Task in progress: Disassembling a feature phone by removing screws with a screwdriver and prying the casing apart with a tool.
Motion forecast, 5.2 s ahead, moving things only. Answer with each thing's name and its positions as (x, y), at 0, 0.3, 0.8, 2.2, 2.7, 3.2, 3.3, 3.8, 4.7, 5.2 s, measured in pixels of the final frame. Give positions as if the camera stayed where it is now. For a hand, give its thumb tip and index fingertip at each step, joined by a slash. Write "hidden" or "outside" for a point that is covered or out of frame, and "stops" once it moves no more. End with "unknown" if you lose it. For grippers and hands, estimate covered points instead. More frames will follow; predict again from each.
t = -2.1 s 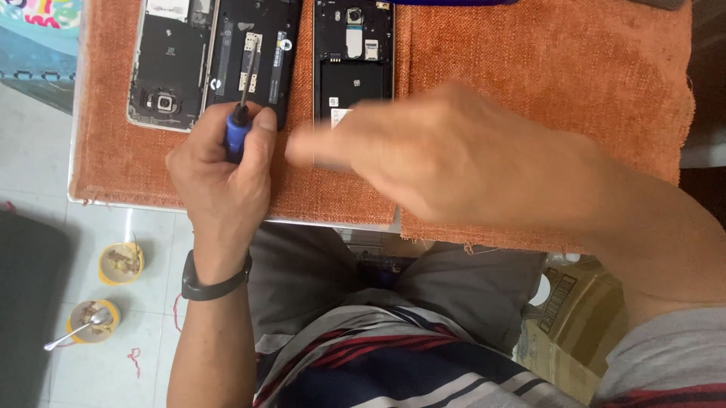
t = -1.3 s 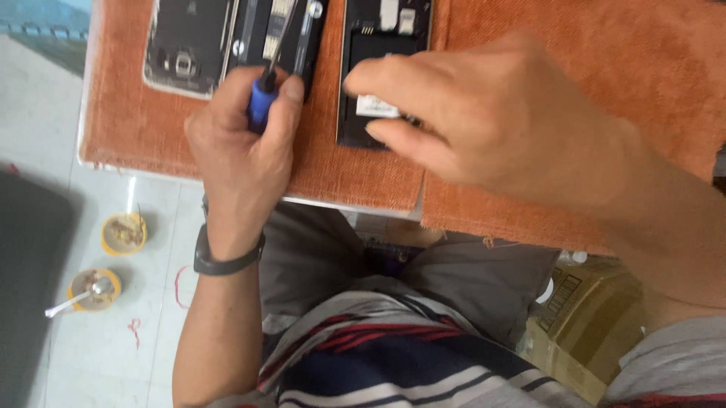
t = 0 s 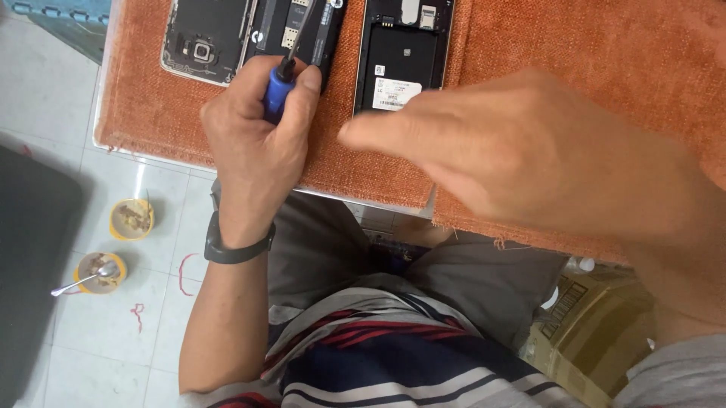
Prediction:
right hand: (411, 135)/(359, 124) (407, 130)/(366, 120) (427, 128)/(361, 123) (418, 125)/(366, 118) (407, 117)/(378, 99) (422, 127)/(366, 123) (406, 117)/(375, 92) (407, 124)/(368, 111) (397, 138)/(355, 99) (410, 125)/(365, 97)

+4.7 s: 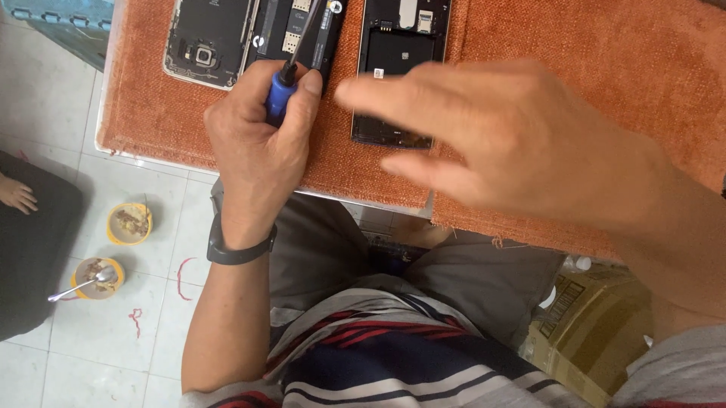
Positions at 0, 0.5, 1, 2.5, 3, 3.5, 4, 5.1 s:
blue-handled screwdriver: (286, 76) (287, 75) (284, 77) (283, 80) (316, 91) (311, 97) (307, 88) (298, 82)
left hand: (313, 76)/(307, 90) (312, 77)/(306, 90) (312, 77)/(305, 91) (311, 79)/(306, 90) (336, 96)/(328, 85) (338, 105)/(337, 102) (333, 96)/(334, 94) (327, 89)/(331, 92)
right hand: (396, 140)/(355, 102) (409, 128)/(365, 100) (407, 119)/(359, 99) (391, 134)/(404, 94) (417, 115)/(355, 107) (408, 106)/(359, 90) (399, 113)/(354, 77) (416, 112)/(348, 81)

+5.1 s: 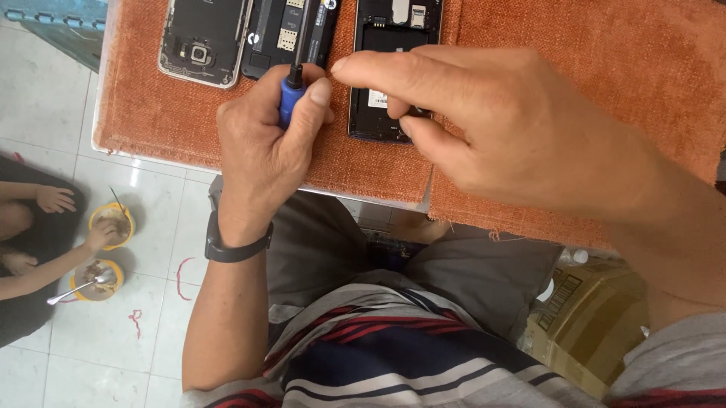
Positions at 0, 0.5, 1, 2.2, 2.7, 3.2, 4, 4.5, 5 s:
blue-handled screwdriver: (294, 79) (292, 72) outside outside (301, 92) (282, 73) (275, 70) (298, 87) (294, 92)
black precision screwdriver: (417, 111) (469, 31) outside outside (488, 48) (478, 80) hidden hidden hidden
left hand: (322, 86)/(327, 89) (318, 76)/(322, 82) outside outside (332, 80)/(333, 88) (319, 67)/(327, 85) (314, 64)/(323, 83) (325, 76)/(333, 89) (323, 75)/(329, 87)
right hand: (412, 107)/(343, 77) (468, 35)/(449, 40) outside outside (471, 26)/(499, 44) (438, 60)/(449, 21) (449, 96)/(415, 90) (432, 125)/(427, 108) (418, 99)/(397, 74)

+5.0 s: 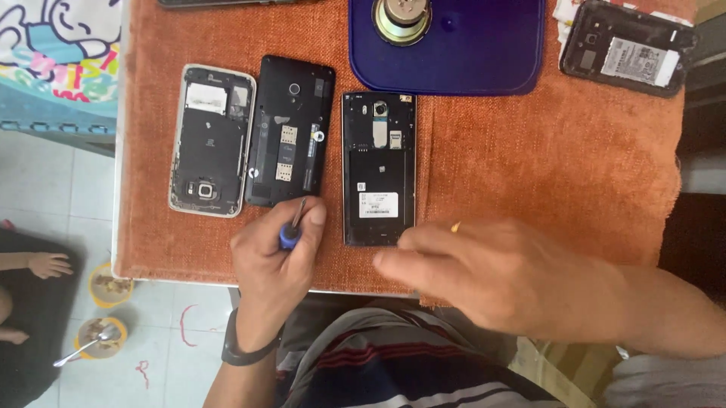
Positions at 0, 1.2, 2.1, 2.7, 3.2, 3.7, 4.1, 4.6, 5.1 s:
blue-handled screwdriver: (293, 228) (286, 222) (287, 225) (280, 223) stops
black precision screwdriver: hidden hidden (444, 250) (420, 246) (428, 254) (430, 253) (432, 252) hidden hidden
left hand: (317, 212)/(322, 215) (312, 217)/(319, 222) stops
right hand: (403, 268)/(384, 259) (414, 258)/(373, 249) (423, 251)/(411, 234) (410, 240)/(390, 235) (402, 251)/(404, 242) (404, 274)/(355, 265) (400, 241)/(400, 232) (402, 277)/(361, 252) (408, 272)/(348, 267)

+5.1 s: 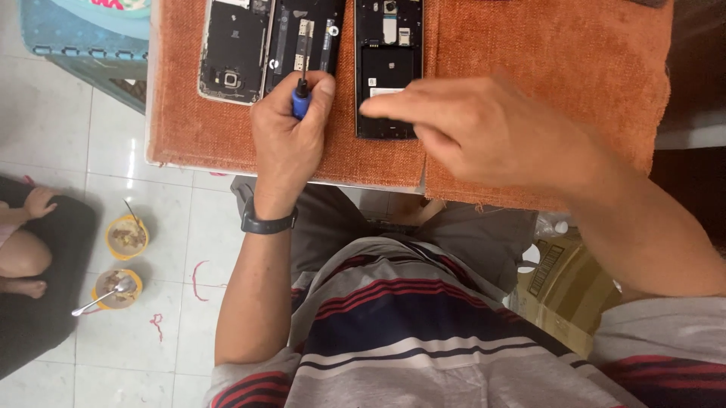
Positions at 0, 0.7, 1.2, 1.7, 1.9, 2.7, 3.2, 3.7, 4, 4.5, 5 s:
blue-handled screwdriver: (302, 87) (300, 88) (299, 87) (296, 89) (298, 88) (298, 87) (299, 88) (299, 88) (298, 88) (298, 87) (281, 85)
black precision screwdriver: hidden (435, 104) (435, 104) (434, 103) (433, 110) hidden hidden (452, 111) (450, 109) (443, 110) (436, 111)
left hand: (327, 82)/(336, 94) (328, 81)/(336, 92) (325, 80)/(334, 73) (324, 80)/(332, 71) (325, 80)/(332, 72) (326, 78)/(335, 76) (327, 79)/(336, 76) (325, 80)/(334, 75) (326, 80)/(335, 75) (324, 79)/(330, 65) (310, 71)/(310, 49)
right hand: (419, 119)/(366, 106) (414, 105)/(402, 89) (433, 110)/(384, 81) (431, 99)/(400, 79) (415, 107)/(407, 93) (425, 118)/(402, 98) (437, 121)/(395, 104) (433, 94)/(425, 92) (426, 100)/(420, 87) (425, 120)/(395, 110) (427, 108)/(401, 92)

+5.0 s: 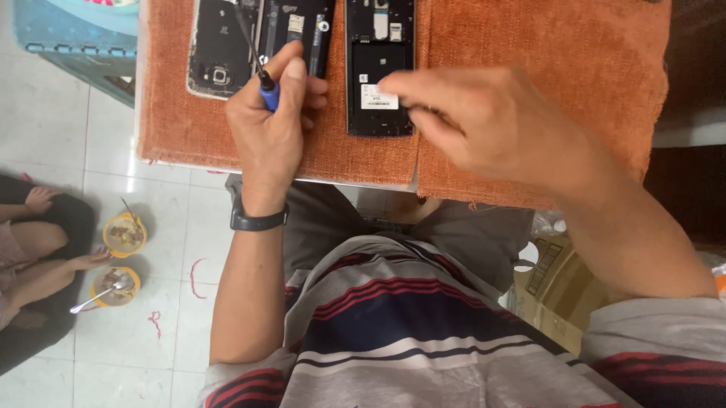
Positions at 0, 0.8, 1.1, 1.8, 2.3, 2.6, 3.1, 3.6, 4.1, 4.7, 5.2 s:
blue-handled screwdriver: (267, 82) (279, 89) (281, 89) (286, 90) (285, 91) (289, 93) (296, 92) (292, 95) (291, 96) (289, 95) (283, 92)
black precision screwdriver: (422, 108) (422, 111) (419, 117) (432, 107) (432, 113) (423, 106) (421, 96) (418, 87) hidden hidden (428, 98)
left hand: (296, 68)/(297, 45) (307, 78)/(312, 57) (307, 78)/(314, 57) (313, 76)/(320, 64) (313, 76)/(321, 66) (317, 82)/(322, 67) (319, 81)/(326, 73) (319, 80)/(320, 70) (316, 79)/(322, 69) (319, 81)/(325, 68) (308, 76)/(317, 62)
right hand: (414, 105)/(386, 89) (412, 113)/(397, 102) (410, 118)/(389, 105) (420, 103)/(399, 92) (407, 113)/(397, 98) (408, 111)/(408, 99) (403, 123)/(342, 116) (407, 99)/(395, 68) (415, 117)/(371, 104) (425, 116)/(379, 102) (413, 104)/(429, 97)

